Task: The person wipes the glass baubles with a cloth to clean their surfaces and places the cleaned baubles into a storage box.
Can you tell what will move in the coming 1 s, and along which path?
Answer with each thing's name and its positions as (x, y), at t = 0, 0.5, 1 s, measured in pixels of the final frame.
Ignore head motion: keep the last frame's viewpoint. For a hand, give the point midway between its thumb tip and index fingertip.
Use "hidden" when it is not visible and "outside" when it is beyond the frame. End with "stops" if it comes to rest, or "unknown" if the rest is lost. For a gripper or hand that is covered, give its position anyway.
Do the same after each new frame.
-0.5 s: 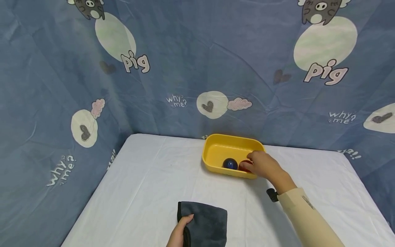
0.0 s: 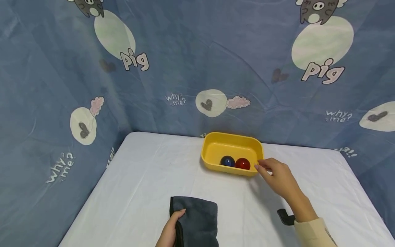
right hand: (250, 164) (270, 190) (279, 212)

